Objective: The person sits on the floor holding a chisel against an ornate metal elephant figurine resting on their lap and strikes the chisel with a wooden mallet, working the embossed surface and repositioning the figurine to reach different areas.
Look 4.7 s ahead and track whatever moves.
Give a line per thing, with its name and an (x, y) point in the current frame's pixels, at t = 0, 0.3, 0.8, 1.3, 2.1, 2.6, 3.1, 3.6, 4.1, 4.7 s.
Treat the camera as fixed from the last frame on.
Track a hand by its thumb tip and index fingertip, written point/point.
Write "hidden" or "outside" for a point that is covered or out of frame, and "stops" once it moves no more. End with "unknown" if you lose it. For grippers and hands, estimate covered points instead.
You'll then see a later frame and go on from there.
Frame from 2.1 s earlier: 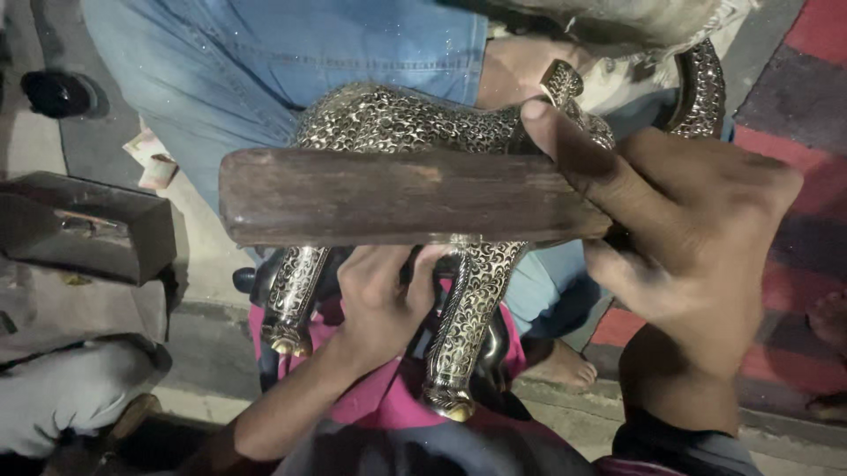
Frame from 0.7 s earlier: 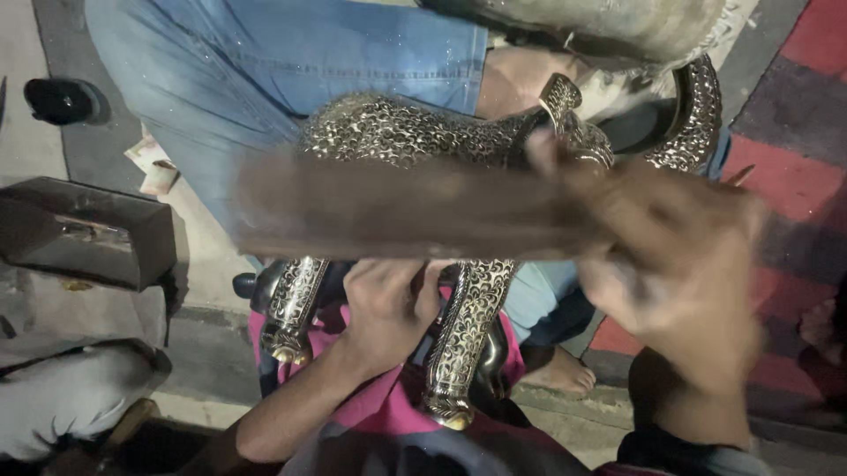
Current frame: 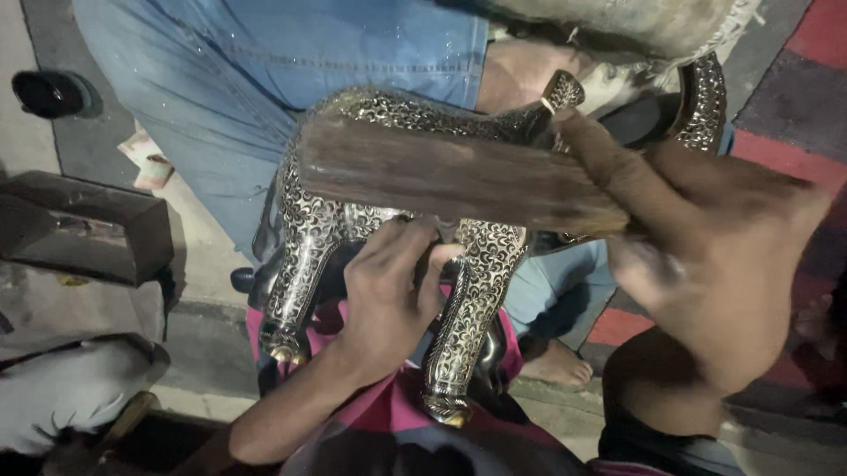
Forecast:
dark wooden mallet stick: (470, 181) (475, 174) (479, 150) (642, 160) (513, 258) (577, 247) (445, 262) (605, 266) (472, 264) (469, 258)
small metal chisel: (434, 230) (436, 218) (439, 197) (350, 185) (386, 272) (375, 275) (381, 278) (386, 281) hidden hidden
left hand: (446, 249)/(444, 228) (445, 247)/(451, 215) (450, 233)/(437, 216) (359, 223)/(357, 193) (366, 300)/(370, 265) (351, 300)/(356, 272) (347, 279)/(367, 272) (345, 289)/(375, 270) (349, 278)/(370, 272) (346, 285)/(367, 278)
right hand: (623, 212)/(584, 119) (593, 201)/(579, 103) (624, 217)/(597, 130) (575, 251)/(625, 208) (492, 329)/(548, 307) (507, 300)/(541, 278) (501, 325)/(529, 298) (511, 337)/(524, 310) (520, 314)/(547, 292) (521, 316)/(539, 285)

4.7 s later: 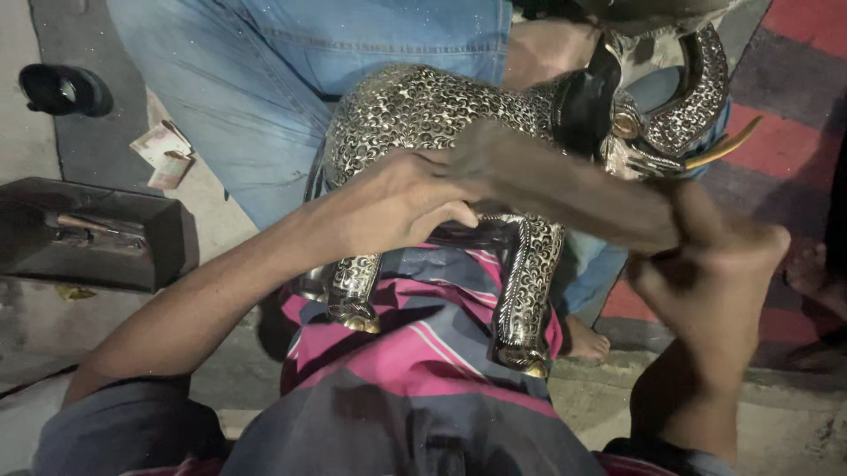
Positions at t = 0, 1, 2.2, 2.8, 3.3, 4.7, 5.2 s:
dark wooden mallet stick: (572, 189) (562, 191) (580, 171) (753, 166) (622, 179) (547, 189) (606, 173)
left hand: (457, 222)/(488, 206) (467, 225)/(481, 215) (437, 210)/(481, 186) (439, 208)/(465, 194) (442, 206)/(476, 186) (438, 220)/(439, 205) (427, 216)/(434, 202)
right hand: (631, 237)/(654, 200) (641, 261)/(676, 211) (629, 234)/(647, 177) (632, 242)/(649, 207) (623, 245)/(640, 182) (627, 230)/(658, 182) (616, 222)/(653, 183)

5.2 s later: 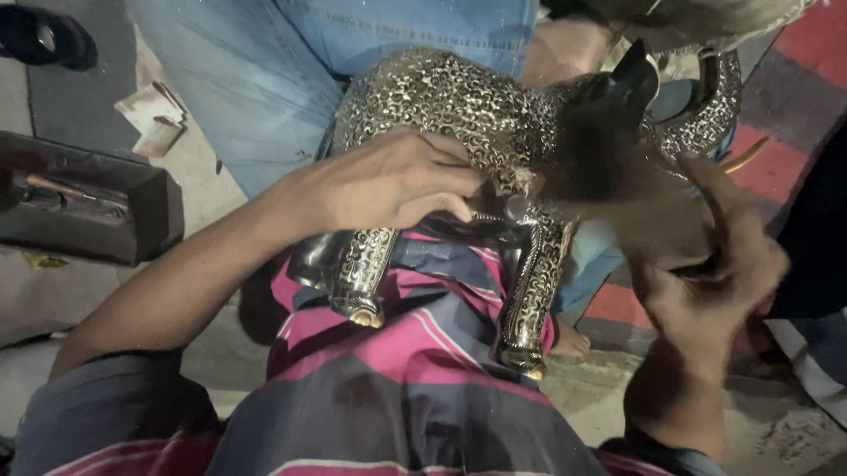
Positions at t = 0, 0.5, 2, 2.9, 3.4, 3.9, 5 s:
dark wooden mallet stick: (629, 192) (735, 164) (518, 197) (661, 133) (771, 153) (558, 156) (522, 174)
small metal chisel: (495, 208) (485, 215) hidden (472, 205) (477, 196) (469, 202) (466, 204)
left hand: (450, 218)/(459, 205) (447, 220)/(466, 192) (451, 227)/(460, 206) (448, 216)/(465, 195) (459, 219)/(466, 191) (447, 216)/(465, 186) (443, 218)/(458, 193)
right hand: (635, 240)/(673, 205) (647, 244)/(677, 173) (624, 249)/(634, 169) (626, 230)/(654, 143) (606, 223)/(647, 190) (613, 229)/(657, 159) (620, 237)/(610, 178)

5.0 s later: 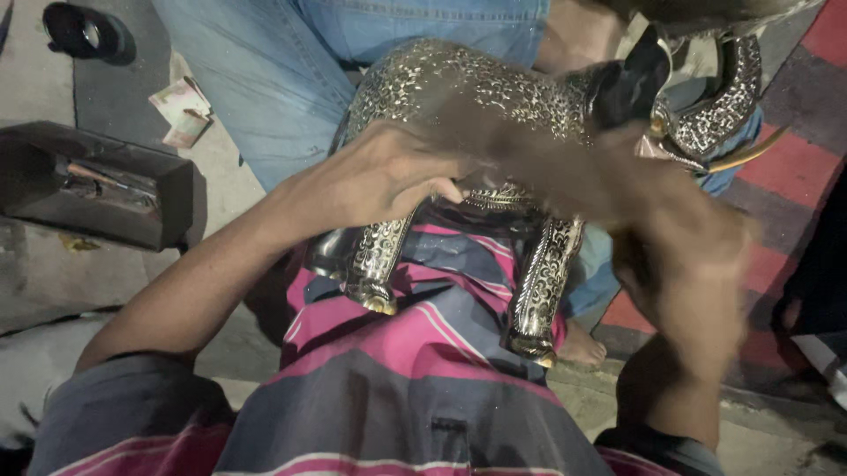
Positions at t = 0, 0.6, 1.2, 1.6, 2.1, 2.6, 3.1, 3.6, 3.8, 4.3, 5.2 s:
dark wooden mallet stick: (536, 156) (591, 120) (678, 95) (577, 128) (686, 97) (549, 148) (669, 107) (670, 92) (639, 94) (590, 112) (557, 122)
small metal chisel: (476, 181) (486, 179) (497, 171) (503, 162) (505, 153) (503, 153) (505, 151) (510, 151) (509, 154) (509, 158) (506, 163)
left hand: (453, 196)/(469, 171) (468, 203)/(461, 183) (468, 194)/(473, 173) (472, 185)/(483, 165) (454, 178)/(476, 157) (478, 177)/(483, 158) (465, 180)/(477, 161) (448, 195)/(483, 156) (448, 195)/(483, 158) (449, 203)/(484, 157) (445, 221)/(488, 161)
right hand: (638, 222)/(628, 156) (648, 219)/(681, 147) (612, 217)/(622, 191) (639, 218)/(665, 146) (639, 240)/(667, 160) (626, 246)/(626, 178) (614, 207)/(655, 154) (612, 218)/(673, 150) (625, 200)/(682, 149) (611, 236)/(619, 225) (620, 205)/(634, 138)

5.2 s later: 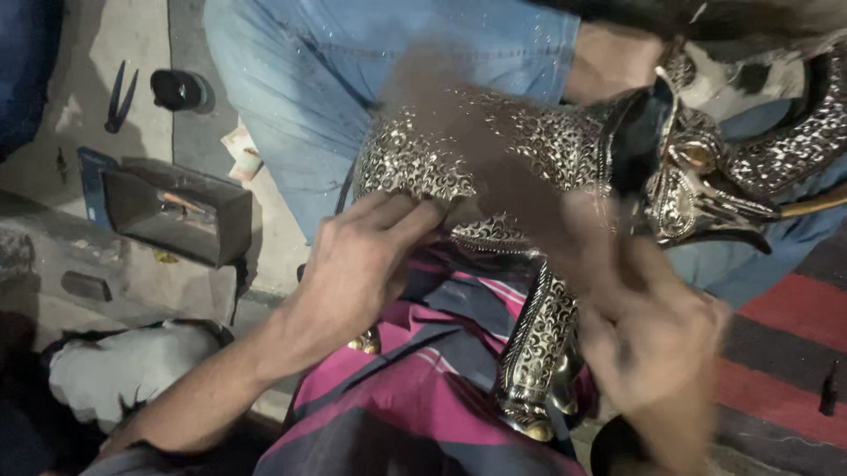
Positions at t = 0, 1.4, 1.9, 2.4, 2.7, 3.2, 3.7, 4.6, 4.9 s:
dark wooden mallet stick: (496, 172) (589, 143) (515, 156) (636, 148) (467, 192) (451, 192) (468, 189) (487, 154) (446, 198)
small metal chisel: (463, 212) (457, 218) (451, 219) (451, 221) (443, 232) (434, 234) (433, 227) (436, 228) (426, 238)
left hand: (398, 270)/(437, 210) (400, 259)/(430, 230) (395, 261)/(422, 231) (395, 260)/(422, 233) (401, 261)/(426, 234) (397, 261)/(421, 235) (395, 263)/(414, 234) (384, 274)/(413, 232) (385, 276)/(414, 240)
right hand: (581, 268)/(583, 191) (615, 299)/(630, 285) (606, 321)/(593, 229) (603, 268)/(630, 217) (600, 294)/(604, 234) (591, 274)/(582, 235) (591, 290)/(582, 228) (592, 291)/(557, 225) (591, 288)/(579, 223)

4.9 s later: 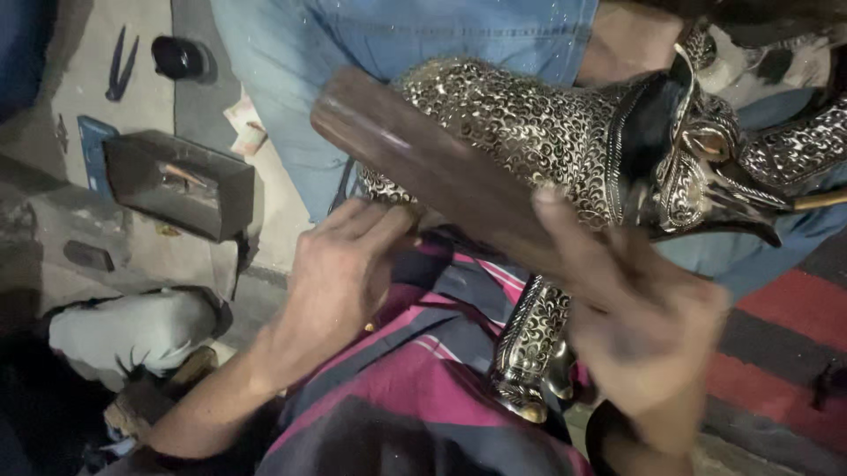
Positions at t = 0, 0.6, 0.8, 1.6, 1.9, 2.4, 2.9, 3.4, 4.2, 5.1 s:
dark wooden mallet stick: (447, 178) (596, 140) (500, 148) (593, 147) (535, 145) (559, 154) (622, 149) (604, 162) (599, 159) (636, 166)
small metal chisel: (426, 218) (444, 211) (442, 208) (444, 214) (438, 214) (443, 225) (439, 225) (438, 222) (434, 226) (401, 223)
left hand: (384, 254)/(414, 219) (376, 260)/(408, 220) (382, 258)/(409, 226) (378, 270)/(405, 231) (372, 267)/(406, 223) (376, 273)/(403, 241) (373, 276)/(407, 233) (376, 273)/(403, 233) (377, 277)/(400, 236) (375, 264)/(386, 229)
right hand: (586, 272)/(579, 208) (585, 246)/(598, 206) (589, 257)/(599, 194) (590, 263)/(626, 178) (602, 273)/(622, 204) (573, 308)/(563, 260) (602, 309)/(605, 247) (611, 279)/(653, 224) (604, 305)/(595, 294) (606, 281)/(693, 245)

